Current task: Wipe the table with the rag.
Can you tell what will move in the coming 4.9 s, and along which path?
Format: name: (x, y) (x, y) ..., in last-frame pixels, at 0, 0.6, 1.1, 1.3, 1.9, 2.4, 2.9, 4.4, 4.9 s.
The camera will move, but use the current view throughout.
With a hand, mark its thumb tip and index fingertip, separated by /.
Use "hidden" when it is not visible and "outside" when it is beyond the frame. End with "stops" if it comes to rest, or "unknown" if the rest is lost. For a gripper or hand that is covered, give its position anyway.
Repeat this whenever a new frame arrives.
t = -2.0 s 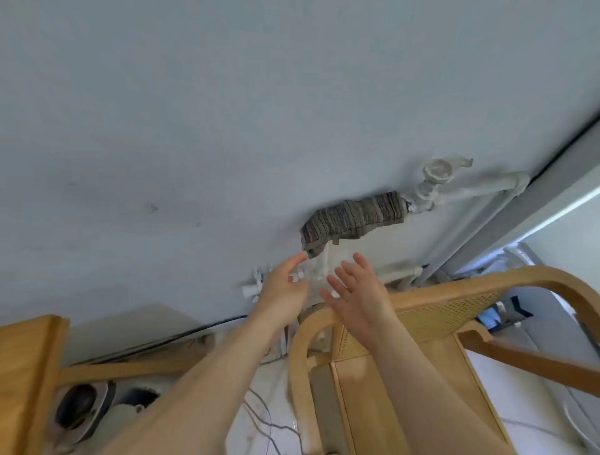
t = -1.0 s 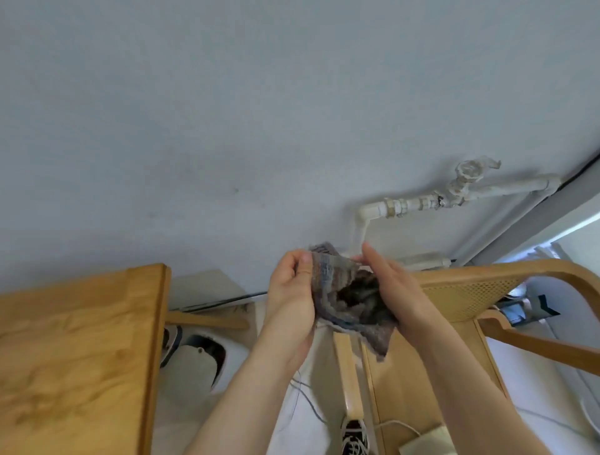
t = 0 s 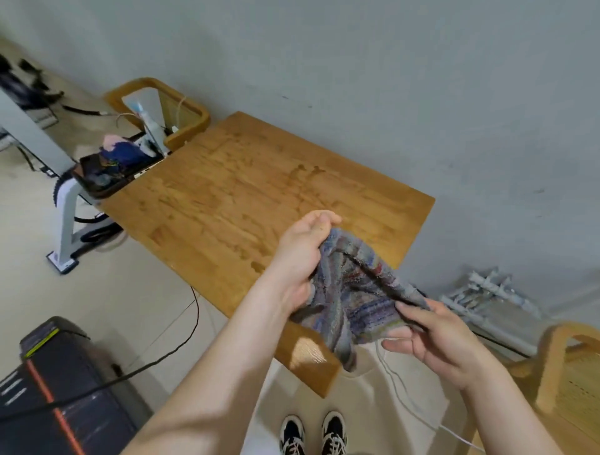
gray striped rag: (354, 293) (349, 281) (304, 324) (302, 335) (318, 311) (293, 304) (251, 273) (262, 299) (213, 270)
left hand: (328, 215)/(345, 225) (354, 299)/(365, 282) (300, 313)/(324, 296) (292, 316)/(314, 305) (299, 318)/(317, 302) (241, 293)/(261, 285) (215, 284)/(235, 279) (213, 259)/(226, 262) (133, 197)/(138, 191)
right hand: (391, 310)/(380, 300) (359, 266)/(331, 278) (312, 322)/(331, 299) (309, 353)/(330, 328) (310, 324)/(333, 313) (285, 311)/(313, 307) (247, 270)/(270, 257) (258, 297)/(285, 300) (213, 276)/(232, 264)

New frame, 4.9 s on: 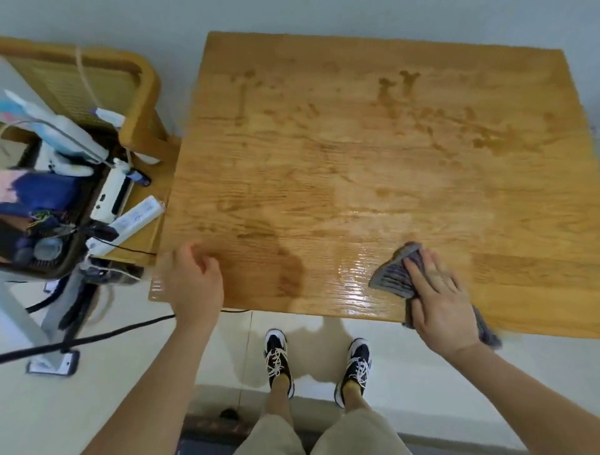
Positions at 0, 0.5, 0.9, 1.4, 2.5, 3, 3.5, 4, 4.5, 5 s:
gray striped rag: (417, 286) (296, 281) (223, 278) (204, 244) (202, 251) (217, 238) (242, 220) (239, 210) (252, 272) (280, 248)
left hand: (205, 258)/(199, 244) (152, 222)/(170, 243) (152, 221)/(173, 237) (154, 212)/(175, 226) (162, 210)/(181, 225) (183, 160)/(180, 172) (185, 159)/(180, 170) (189, 167)/(191, 170) (201, 145)/(197, 151) (201, 104)/(205, 116)
right hand: (416, 293)/(412, 261) (295, 288)/(295, 259) (210, 288)/(208, 259) (182, 229)/(190, 199) (192, 237)/(188, 214) (211, 220)/(234, 200) (234, 201)/(265, 190) (232, 188)/(265, 184) (251, 256)/(286, 268) (283, 229)/(317, 227)

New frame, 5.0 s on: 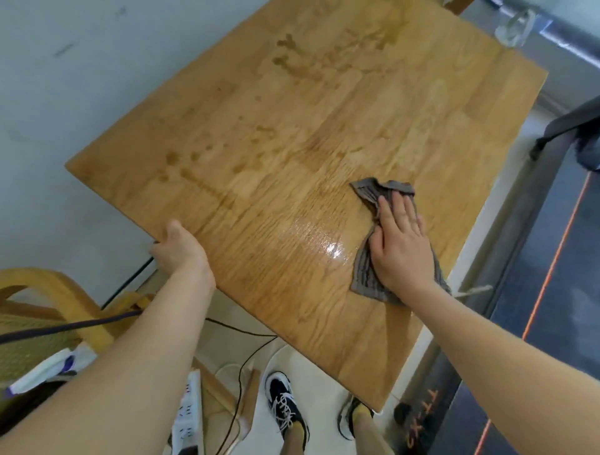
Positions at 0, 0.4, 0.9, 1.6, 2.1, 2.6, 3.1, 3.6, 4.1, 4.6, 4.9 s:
gray striped rag: (389, 242) (275, 264) (248, 243) (338, 338) (404, 300) (395, 306) (450, 292) (381, 301) (320, 247) (268, 250) (292, 178)
left hand: (172, 226)/(174, 237) (165, 224)/(162, 244) (159, 227)/(157, 245) (164, 229)/(148, 240) (423, 296)/(400, 260) (419, 319)/(404, 274) (253, 277)/(202, 269) (196, 239)/(179, 254) (192, 242)/(176, 257) (186, 240)/(174, 257) (187, 239)/(174, 257)
right hand: (378, 226)/(387, 198) (260, 259)/(257, 229) (225, 245)/(226, 211) (321, 348)/(300, 315) (459, 304)/(457, 289) (426, 302)/(408, 305) (463, 276)/(450, 269) (364, 273)/(360, 240) (285, 246)/(284, 216) (267, 274)/(249, 245) (276, 199)/(270, 173)

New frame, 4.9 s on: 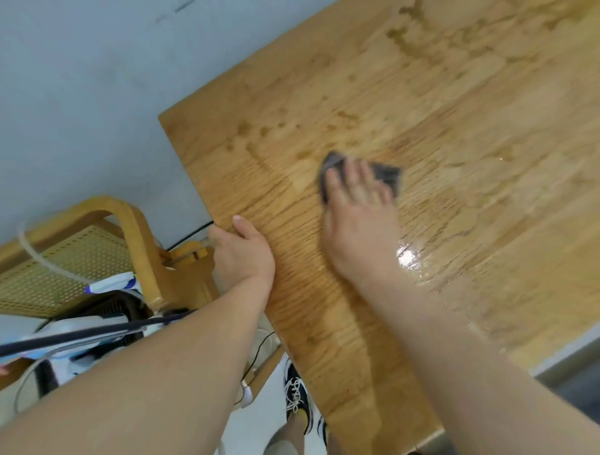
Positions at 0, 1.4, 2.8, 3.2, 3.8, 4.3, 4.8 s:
gray striped rag: (359, 183) (382, 164) (257, 136) (192, 93) (309, 87) (305, 245) (372, 266)
left hand: (231, 218)/(219, 230) (193, 176)/(205, 177) (179, 149)/(192, 164) (179, 150)/(193, 164) (178, 148)/(185, 163) (179, 147)/(187, 162) (232, 155)/(202, 137)
right hand: (331, 203)/(336, 171) (361, 176)/(371, 150) (250, 153)/(244, 143) (183, 97)/(174, 102) (278, 101)/(293, 80) (291, 273)/(283, 249) (355, 302)/(343, 270)

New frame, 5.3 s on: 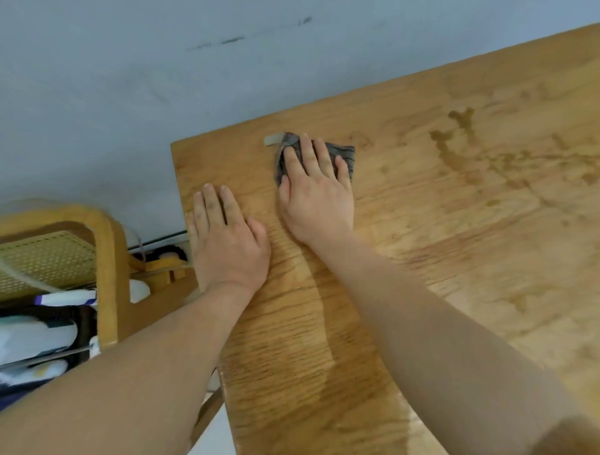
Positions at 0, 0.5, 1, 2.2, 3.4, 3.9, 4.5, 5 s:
gray striped rag: (313, 162) (305, 132) (357, 352) (597, 381) (423, 344) (431, 311) (420, 314) (331, 259)
left hand: (248, 218)/(218, 189) (250, 218)/(222, 190) (250, 220)/(223, 191) (363, 291)/(360, 249) (357, 292)/(360, 250) (357, 292)/(358, 250) (349, 290)/(359, 260) (274, 209)/(271, 178)
right hand: (287, 180)/(291, 154) (282, 151)/(284, 126) (334, 384)/(325, 345) (561, 378)/(582, 345) (392, 368)/(395, 326) (401, 329)/(407, 293) (401, 341)/(398, 303) (309, 286)/(311, 253)

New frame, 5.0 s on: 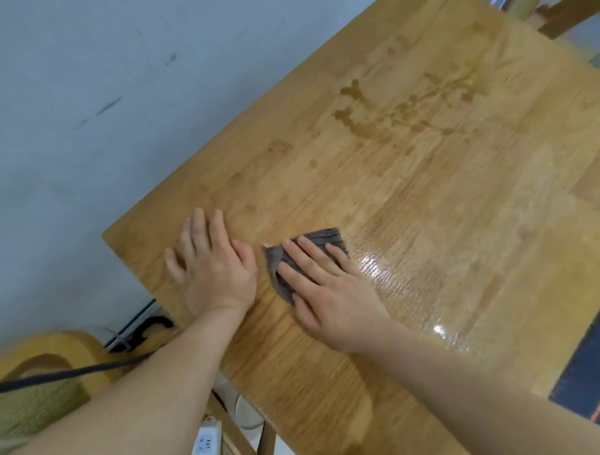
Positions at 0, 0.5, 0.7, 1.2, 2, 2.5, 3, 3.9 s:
gray striped rag: (305, 261) (277, 228) (317, 153) (276, 122) (313, 283) (365, 288) (375, 216) (330, 120)
left hand: (232, 244)/(215, 217) (234, 246)/(219, 220) (231, 241)/(216, 215) (234, 245)/(225, 227) (231, 245)/(230, 239) (243, 243)/(238, 227) (313, 220)/(287, 200) (309, 215)/(282, 196)
right hand: (298, 294)/(284, 265) (268, 262)/(255, 237) (301, 173)/(299, 146) (255, 141)/(256, 114) (297, 314)/(288, 280) (364, 325)/(343, 296) (387, 247)/(358, 229) (314, 151)/(306, 123)

